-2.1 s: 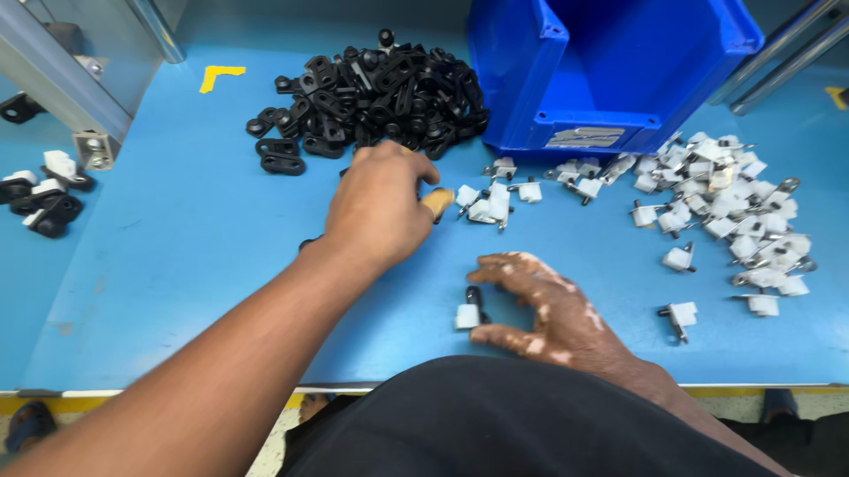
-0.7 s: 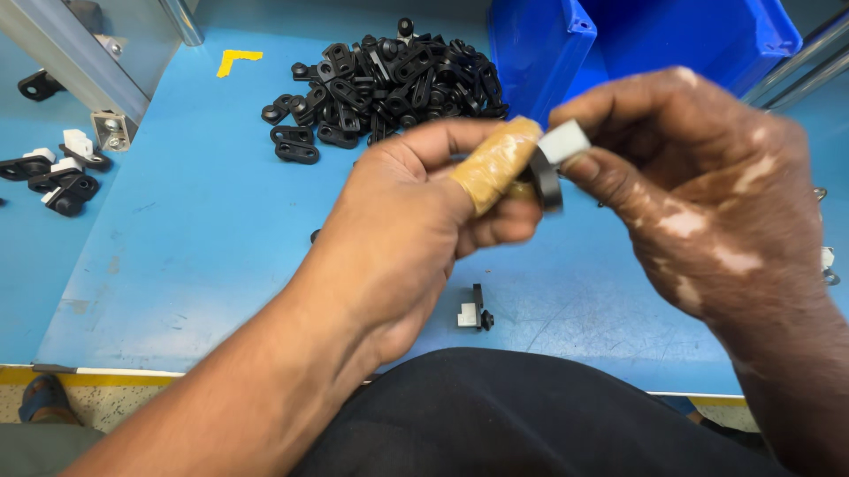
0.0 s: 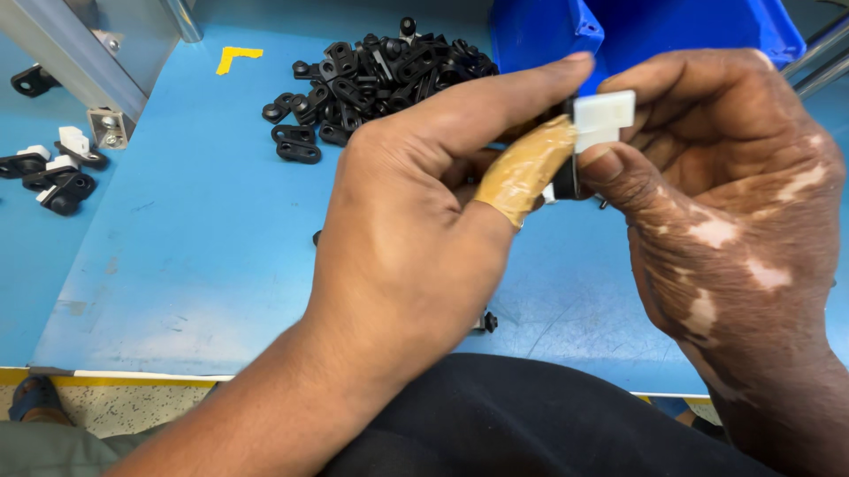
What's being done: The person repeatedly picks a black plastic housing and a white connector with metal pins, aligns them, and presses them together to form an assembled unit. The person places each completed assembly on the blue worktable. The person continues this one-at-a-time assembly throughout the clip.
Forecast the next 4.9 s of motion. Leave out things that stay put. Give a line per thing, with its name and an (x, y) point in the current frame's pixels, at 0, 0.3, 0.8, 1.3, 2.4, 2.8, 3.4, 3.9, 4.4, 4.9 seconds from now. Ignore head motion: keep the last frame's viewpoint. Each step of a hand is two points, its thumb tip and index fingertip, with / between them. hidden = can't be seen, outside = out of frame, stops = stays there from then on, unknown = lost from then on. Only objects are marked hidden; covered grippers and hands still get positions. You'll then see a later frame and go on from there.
black plastic housing: (566, 166) (578, 124) (561, 122) (545, 94) (535, 88) (612, 132) outside (636, 175) (519, 176) (520, 271)
white connector with metal pins: (604, 117) (617, 77) (601, 57) (576, 40) hidden hidden hidden (680, 195) (539, 196) (563, 209)
left hand: (556, 155)/(585, 44) (556, 145)/(584, 43) (520, 116)/(555, 68) (511, 130)/outside (530, 55)/outside (556, 139)/(569, 96) (828, 92)/(830, 34) (596, 99)/(607, 38) (525, 132)/(538, 77) (436, 213)/(443, 166)
right hand: (594, 146)/(621, 104) (620, 112)/(636, 65) (602, 98)/(609, 62) (575, 107)/(637, 24) (569, 88)/(661, 18) (610, 155)/(674, 100) outside (605, 185)/(652, 136) (509, 202)/(594, 150) (547, 225)/(581, 197)

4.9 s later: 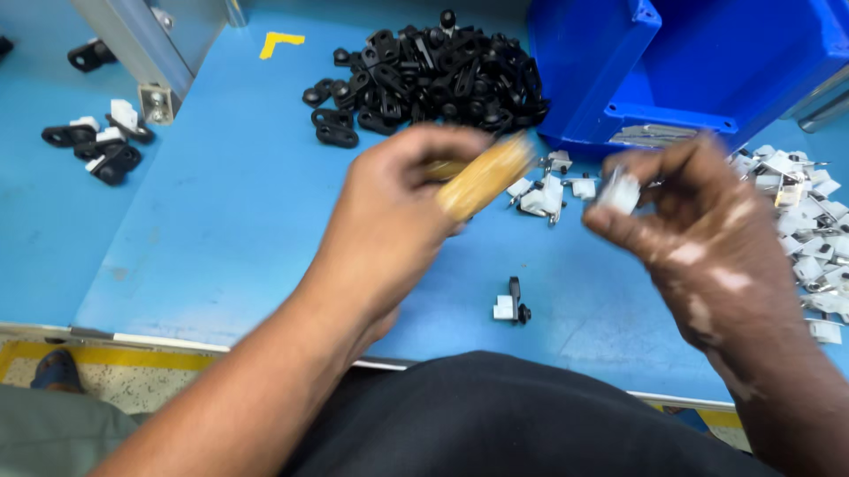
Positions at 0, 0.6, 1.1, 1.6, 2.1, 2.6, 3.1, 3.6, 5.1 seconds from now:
black plastic housing: (583, 231) (562, 298) stops
white connector with metal pins: (618, 193) (550, 302) stops
black plastic housing: hidden hidden (510, 173) (637, 183) (658, 135) hidden hidden hidden hidden
white connector with metal pins: hidden (528, 188) (659, 156) (751, 130) hidden hidden hidden hidden hidden
left hand: (481, 196)/(489, 151) (494, 166)/(479, 143) (472, 187)/(479, 187) (542, 175)/(566, 185) (549, 155)/(579, 170) (692, 99)/outside (661, 77)/(695, 18) (682, 16)/outside (667, 65)/outside
right hand: (592, 215)/(628, 188) (505, 196)/(535, 165) (621, 182)/(634, 155) (637, 184)/(638, 146) (643, 191)/(651, 143) (748, 57)/(734, 26) (721, 85)/(812, 17) (753, 43)/(793, 10) (717, 103)/(817, 63)

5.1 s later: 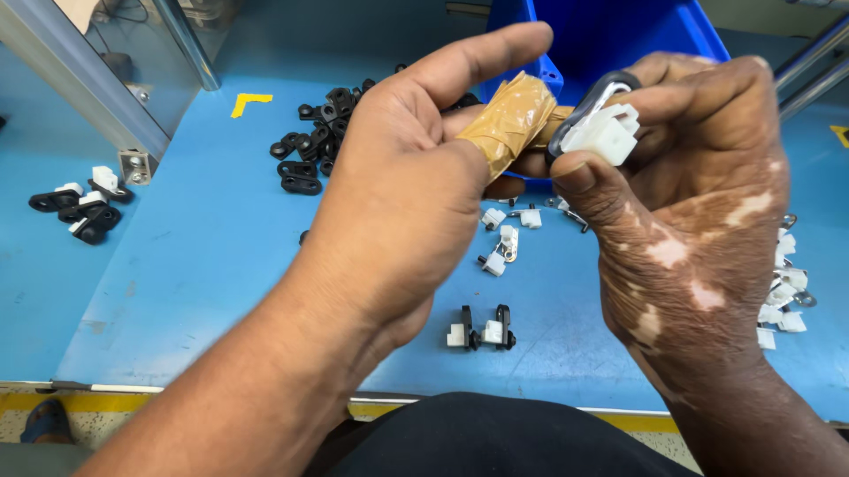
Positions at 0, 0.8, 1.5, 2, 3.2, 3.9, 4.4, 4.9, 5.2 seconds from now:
black plastic housing: (584, 113) (527, 297) (509, 319) stops
white connector with metal pins: (604, 134) (533, 306) (506, 324) stops
black plastic housing: hidden hidden hidden (510, 221) (571, 147) (582, 131) (564, 154) (582, 113) (597, 93)
white connector with metal pins: hidden (495, 267) (538, 231) (588, 200) (605, 120) (621, 75) (635, 97) (665, 95) (674, 84)
left hand: (526, 140)/(549, 32) (427, 220)/(421, 195) (418, 262)/(440, 245) (484, 214)/(505, 201) (559, 161)/(577, 90) (588, 91)/(620, 24) (590, 100)/(608, 35) (581, 72)/(608, 15) (546, 105)/(550, 70)
right hand: (556, 174)/(635, 136) (520, 328)/(533, 297) (540, 247)/(535, 233) (586, 221)/(593, 184) (608, 140)/(629, 103) (628, 104)/(639, 64) (574, 127)/(662, 54) (615, 129)/(711, 92) (618, 90)/(675, 61)

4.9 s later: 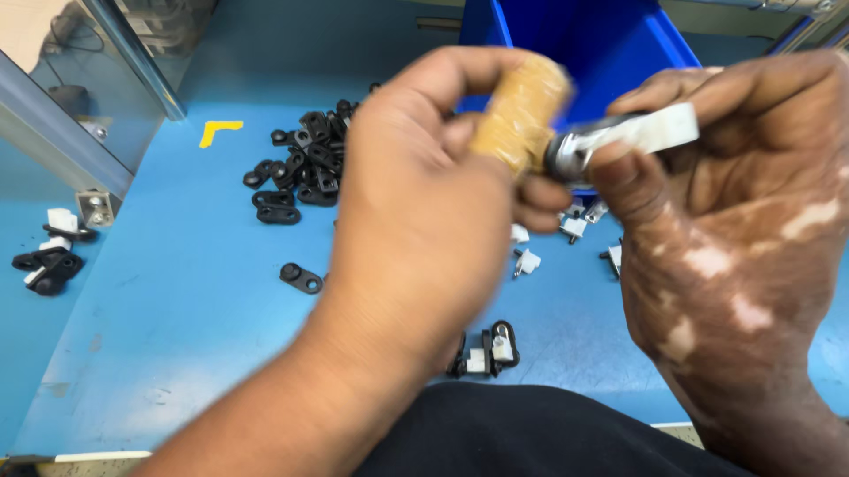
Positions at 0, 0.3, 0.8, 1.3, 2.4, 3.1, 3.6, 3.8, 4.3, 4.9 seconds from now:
black plastic housing: (573, 151) (587, 133) (619, 174) (574, 190) (452, 326) stops
white connector with metal pins: (659, 129) (674, 123) (643, 157) (587, 193) (441, 328) stops
black plastic housing: hidden hidden hidden hidden (368, 249) (470, 251) (507, 245) (481, 252) (506, 271) (550, 197)
white connector with metal pins: (528, 262) (528, 262) (528, 262) (528, 262) (519, 251) (526, 211) (544, 174) (529, 202) hidden hidden
left hand: (566, 102)/(589, 41) (529, 133)/(530, 96) (587, 88)/(583, 38) (515, 167)/(530, 99) (376, 231)/(388, 202) (449, 203)/(491, 222) (509, 207)/(507, 114) (475, 189)/(480, 134) (505, 176)/(503, 118) (531, 140)/(513, 83)
right hand: (604, 158)/(700, 116) (607, 122)/(663, 87) (604, 162)/(639, 117) (525, 214)/(607, 153) (508, 267)/(517, 241) (530, 224)/(542, 180) (552, 179)/(554, 130) (526, 208)/(575, 143) (544, 204)/(617, 151) (602, 158)/(634, 131)

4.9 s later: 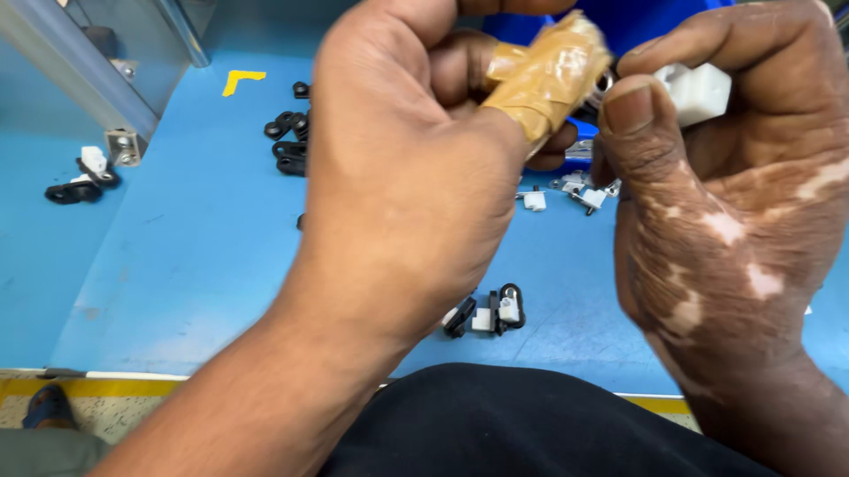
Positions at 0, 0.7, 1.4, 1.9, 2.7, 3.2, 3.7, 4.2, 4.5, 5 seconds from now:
black plastic housing: (597, 95) (686, 58) (517, 256) (505, 276) stops
white connector with metal pins: (695, 94) (702, 106) (505, 265) (493, 282) stops
black plastic housing: hidden hidden hidden hidden (513, 137) (554, 121) (558, 154) (581, 79) (579, 69) (556, 93)
white connector with metal pins: (494, 202) (494, 202) (494, 202) (494, 197) (553, 152) (588, 90) (623, 95) (675, 55) (694, 59) (587, 104)
left hand: (569, 73)/(557, 15) (664, 18)/outside (402, 225)/(406, 202) (383, 171)/(382, 151) (471, 167)/(508, 171) (519, 134)/(534, 69) (538, 123)/(547, 75) (498, 103)/(509, 62) (545, 34)/outside (541, 63)/outside
right hand: (640, 91)/(673, 70) (587, 143)/(675, 85) (483, 282)/(515, 264) (486, 209)/(490, 193) (541, 165)/(560, 125) (574, 121)/(615, 67) (565, 137)/(640, 77) (609, 111)/(632, 55) (603, 102)/(637, 79) (532, 112)/(563, 75)

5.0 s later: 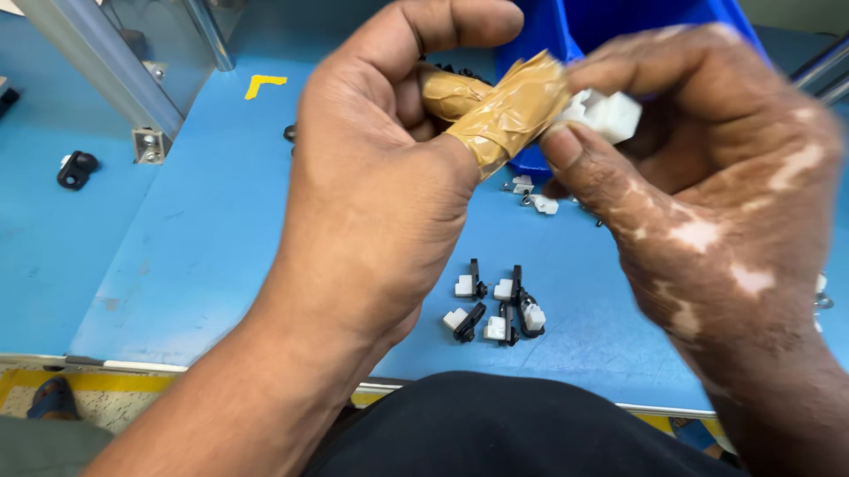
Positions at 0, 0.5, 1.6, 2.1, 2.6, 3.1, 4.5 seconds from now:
black plastic housing: (572, 101) (554, 120) (505, 252) stops
white connector with metal pins: (605, 115) (581, 135) (506, 250) stops
black plastic housing: hidden hidden (372, 275) (401, 224) (466, 191) (443, 134) (517, 97)
white connector with metal pins: (544, 204) hidden (542, 204) (534, 211) (507, 142) (485, 147) (603, 69)
left hand: (560, 74)/outside (510, 124)/(522, 56) (376, 292)/(373, 268) (374, 201)/(390, 208) (426, 187)/(453, 170) (420, 171)/(455, 170) (452, 103)/(462, 58)
right hand: (550, 121)/(582, 86) (552, 162)/(611, 119) (554, 223)/(553, 218) (546, 214)/(538, 198) (505, 173)/(521, 112) (490, 157)/(491, 106) (536, 121)/(602, 88)

